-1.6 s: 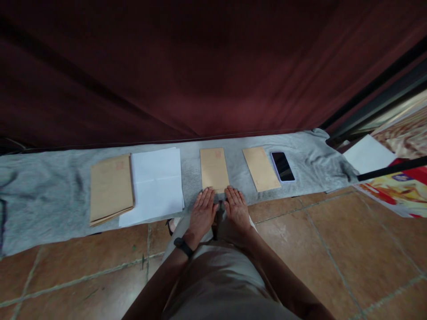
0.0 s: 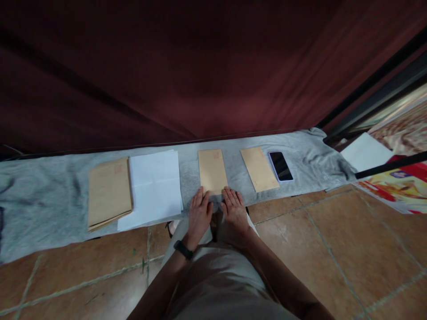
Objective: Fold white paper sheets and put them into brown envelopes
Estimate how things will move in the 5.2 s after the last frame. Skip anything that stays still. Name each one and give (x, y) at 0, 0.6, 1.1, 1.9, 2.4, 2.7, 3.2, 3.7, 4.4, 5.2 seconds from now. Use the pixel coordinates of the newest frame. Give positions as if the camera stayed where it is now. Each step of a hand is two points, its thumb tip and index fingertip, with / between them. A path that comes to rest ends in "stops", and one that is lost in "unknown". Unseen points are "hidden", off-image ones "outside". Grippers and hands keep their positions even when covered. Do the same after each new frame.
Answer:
brown envelope: (213, 172) (213, 170) (223, 162) (216, 173) stops
left hand: (210, 203)/(210, 192) (209, 191)/(202, 180) (214, 192)/(209, 183) (208, 197)/(207, 188) (220, 205)/(221, 195) (223, 212)/(220, 197) (219, 212)/(216, 198) (220, 212)/(222, 197) (231, 206)/(230, 191) (219, 209)/(213, 192)
right hand: (223, 204)/(222, 191) (223, 201)/(223, 189) (223, 190)/(219, 194) (221, 207)/(217, 196) (222, 208)/(218, 195) (226, 207)/(222, 194) (232, 205)/(229, 193) (222, 208)/(219, 194) (230, 205)/(228, 192) (229, 204)/(228, 191)

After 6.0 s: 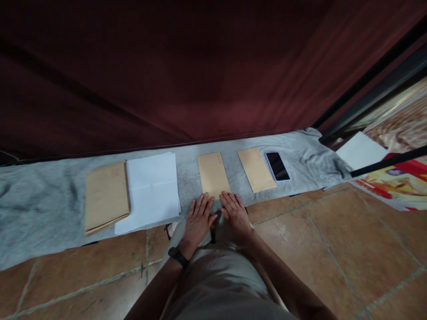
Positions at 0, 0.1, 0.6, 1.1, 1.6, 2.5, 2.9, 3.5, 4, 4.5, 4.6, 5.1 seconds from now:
brown envelope: (213, 175) (214, 175) (214, 176) (213, 174) (208, 168) (212, 175) stops
left hand: (214, 215)/(214, 199) (214, 215)/(213, 199) (213, 215)/(209, 200) (211, 210)/(210, 200) (213, 197)/(215, 189) (209, 194)/(206, 199) (208, 195)/(206, 198) (215, 211)/(216, 202) (215, 214)/(213, 200) (222, 210)/(221, 196) (222, 209)/(221, 195) (211, 211)/(210, 197)
right hand: (223, 210)/(220, 197) (225, 209)/(222, 196) (232, 204)/(229, 194) (229, 191)/(230, 191) (217, 194)/(214, 191) (225, 191)/(223, 193) (223, 205)/(218, 195) (219, 211)/(214, 198) (226, 209)/(221, 196) (226, 208)/(223, 196) (226, 208)/(223, 196) (218, 208)/(215, 197)

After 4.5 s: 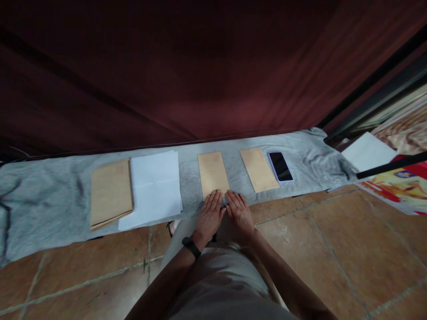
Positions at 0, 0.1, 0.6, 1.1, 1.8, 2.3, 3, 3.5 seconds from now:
left hand: (223, 209)/(223, 195) (224, 208)/(223, 195) (213, 210)/(212, 196) (218, 211)/(216, 196) (213, 212)/(210, 198) (213, 211)/(207, 198) (216, 211)/(211, 197) (212, 210)/(210, 198)
right hand: (228, 207)/(224, 195) (228, 207)/(225, 195) (219, 207)/(216, 196) (229, 205)/(227, 193) (220, 208)/(218, 195) (227, 205)/(225, 193) (228, 206)/(225, 193) (217, 210)/(215, 196)

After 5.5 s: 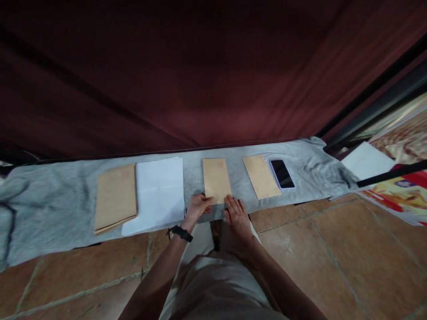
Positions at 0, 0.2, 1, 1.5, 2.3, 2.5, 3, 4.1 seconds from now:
brown envelope: (217, 180) (217, 180) (216, 180) (216, 181) (230, 178) (222, 180) stops
left hand: (214, 199)/(211, 204) (214, 200)/(210, 204) (213, 201)/(209, 206) (217, 200)/(212, 205) (227, 202)/(226, 202) (223, 203)/(220, 203) (215, 204)/(210, 200) (218, 213)/(221, 206)
right hand: (226, 212)/(224, 199) (224, 212)/(224, 199) (229, 212)/(228, 199) (222, 211)/(219, 199) (233, 199)/(232, 203) (232, 199)/(233, 204) (236, 202)/(236, 200) (226, 215)/(223, 201)

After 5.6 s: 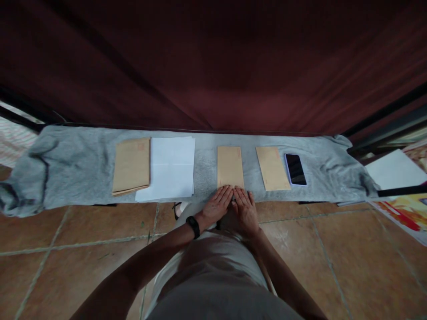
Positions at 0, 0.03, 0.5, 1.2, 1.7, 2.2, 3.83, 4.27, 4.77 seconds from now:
left hand: (226, 207)/(234, 192) (226, 208)/(234, 192) (222, 208)/(227, 192) (224, 203)/(229, 191) (226, 204)/(228, 191) (230, 193)/(231, 185) (218, 182)/(216, 183) (221, 185)/(217, 188) (219, 185)/(218, 188)
right hand: (234, 204)/(233, 190) (235, 204)/(233, 190) (242, 202)/(240, 189) (232, 202)/(231, 188) (245, 193)/(243, 187) (242, 183)/(243, 185) (237, 186)/(238, 181) (221, 199)/(219, 186) (230, 198)/(230, 185)

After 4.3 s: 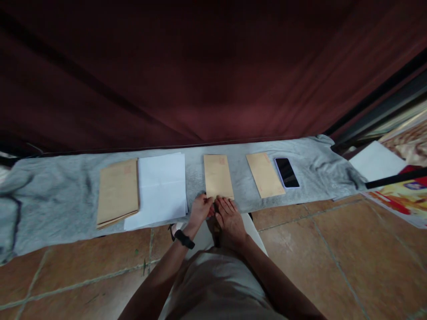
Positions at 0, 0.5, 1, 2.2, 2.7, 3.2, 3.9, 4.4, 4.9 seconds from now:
brown envelope: (218, 176) (217, 178) (219, 178) (269, 174) (267, 174) stops
left hand: (216, 199)/(212, 203) (213, 199)/(212, 203) (217, 199)/(216, 197) (216, 204)/(217, 201) (217, 204)/(217, 202) (216, 205)/(217, 202) (202, 208)/(206, 203) (180, 219)/(174, 206) (175, 213)/(177, 208)
right hand: (217, 215)/(214, 201) (226, 212)/(224, 198) (226, 207)/(223, 196) (272, 191)/(276, 198) (269, 190)/(272, 197) (268, 192)/(271, 198) (268, 194)/(270, 200) (247, 198)/(247, 200) (242, 199)/(240, 199)

